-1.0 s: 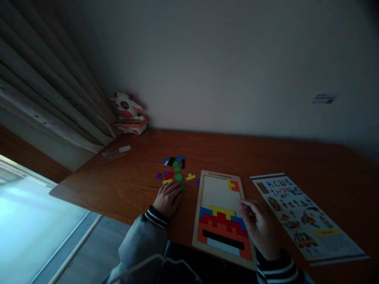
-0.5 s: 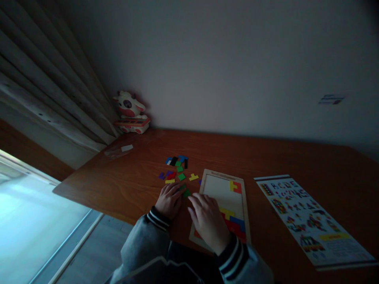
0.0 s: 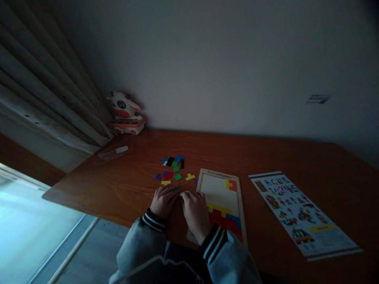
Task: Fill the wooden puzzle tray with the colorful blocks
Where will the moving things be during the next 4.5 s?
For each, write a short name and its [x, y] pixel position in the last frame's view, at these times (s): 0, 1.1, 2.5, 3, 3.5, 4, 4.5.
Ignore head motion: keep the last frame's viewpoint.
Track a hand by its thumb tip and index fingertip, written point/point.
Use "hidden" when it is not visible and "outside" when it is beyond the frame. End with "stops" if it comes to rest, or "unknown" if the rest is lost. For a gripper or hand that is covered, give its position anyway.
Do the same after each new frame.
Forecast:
left hand: [178, 194]/[180, 190] [201, 200]/[206, 197] [204, 199]/[210, 199] [202, 203]/[208, 202] [202, 203]/[208, 198] [195, 196]/[195, 186] [179, 200]/[170, 174]
right hand: [185, 199]/[180, 198] [231, 200]/[231, 200] [234, 203]/[234, 205] [232, 206]/[235, 209] [238, 203]/[237, 201] [242, 202]/[240, 199] [242, 201]/[241, 197]

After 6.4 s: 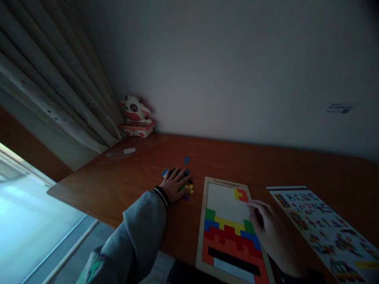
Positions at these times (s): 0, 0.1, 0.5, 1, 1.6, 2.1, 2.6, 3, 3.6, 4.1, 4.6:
purple puzzle block: [187, 197] [182, 204] [183, 209] [183, 209] [183, 209] [183, 209] [183, 209] [183, 209] [183, 209] [187, 212] [188, 212]
yellow T-shaped block: [190, 189] [189, 194] [192, 199] stops
left hand: [189, 190]/[192, 176] [186, 191]/[190, 178] [173, 194]/[176, 186] [173, 208]/[177, 200] [175, 212]/[179, 206] [176, 211]/[180, 205] [171, 201]/[175, 194] [171, 198]/[174, 193] [180, 213]/[183, 208] [180, 215]/[186, 208] [181, 207]/[188, 202]
right hand: [251, 210]/[248, 205] [251, 211]/[249, 206] [253, 214]/[252, 208] [259, 224]/[257, 217] [263, 233]/[261, 225] stops

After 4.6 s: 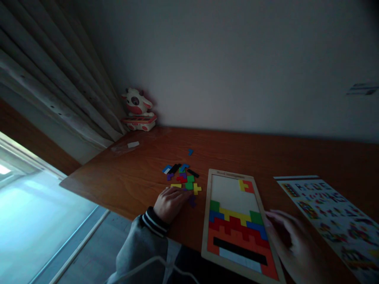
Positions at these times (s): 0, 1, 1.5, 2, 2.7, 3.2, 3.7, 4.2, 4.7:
purple puzzle block: [192, 202] [192, 200] [196, 209] [198, 210] hidden hidden [194, 208] [185, 193] [183, 193]
left hand: [186, 197]/[192, 192] [187, 196]/[188, 192] [195, 209]/[199, 205] [195, 212]/[200, 207] [195, 214]/[202, 208] [187, 208]/[202, 207] [199, 215]/[199, 202] [187, 194]/[188, 190] [182, 184]/[186, 181]

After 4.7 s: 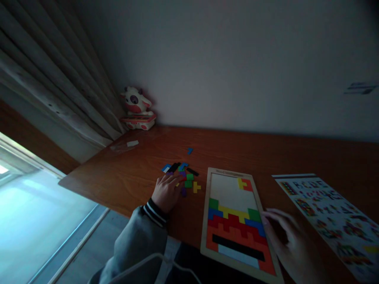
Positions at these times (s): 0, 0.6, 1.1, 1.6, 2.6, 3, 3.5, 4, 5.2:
left hand: [182, 183]/[185, 179] [179, 179]/[179, 175] [185, 179]/[185, 177] [182, 178]/[185, 176] [185, 196]/[186, 192] [182, 197]/[184, 192] [168, 179]/[171, 175] [165, 179]/[169, 177] [178, 190]/[186, 188]

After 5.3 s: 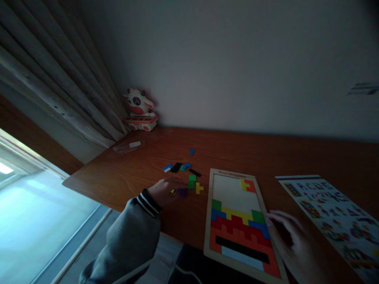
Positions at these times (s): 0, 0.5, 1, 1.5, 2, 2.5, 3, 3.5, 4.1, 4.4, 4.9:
purple puzzle block: [183, 192] [182, 191] [183, 191] [182, 191] [182, 191] [183, 190] [184, 190] [212, 178] [229, 176] [233, 179] [233, 178]
left hand: [181, 193]/[188, 188] [183, 194]/[188, 187] [180, 193]/[186, 188] [180, 194]/[187, 186] [181, 194]/[187, 188] [183, 194]/[189, 188] [183, 194]/[189, 188] [211, 185]/[215, 174] [231, 184]/[232, 171] [230, 184]/[233, 173] [232, 185]/[234, 174]
right hand: [269, 223]/[268, 217] [269, 223]/[268, 216] [269, 223]/[267, 216] [269, 223]/[268, 216] [269, 223]/[267, 216] [269, 223]/[267, 216] [269, 222]/[268, 215] [245, 196]/[238, 192] [234, 175]/[228, 172] [236, 176]/[229, 174] [239, 176]/[234, 175]

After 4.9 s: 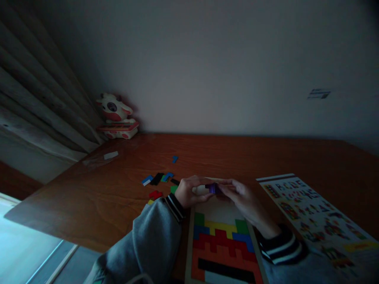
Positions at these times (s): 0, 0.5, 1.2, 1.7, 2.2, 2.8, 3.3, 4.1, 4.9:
left hand: [213, 197]/[215, 184] [215, 197]/[216, 184] [217, 203]/[221, 187] [217, 198]/[221, 184] [217, 197]/[220, 184] [216, 193]/[217, 187] [219, 197]/[219, 190] [216, 193]/[219, 191] [204, 177]/[206, 175]
right hand: [220, 186]/[216, 183] [219, 185]/[213, 184] [219, 193]/[215, 188] [216, 191]/[215, 186] [214, 192]/[215, 186] [217, 198]/[212, 182] [216, 197]/[210, 186] [214, 197]/[212, 185] [218, 194]/[218, 192]

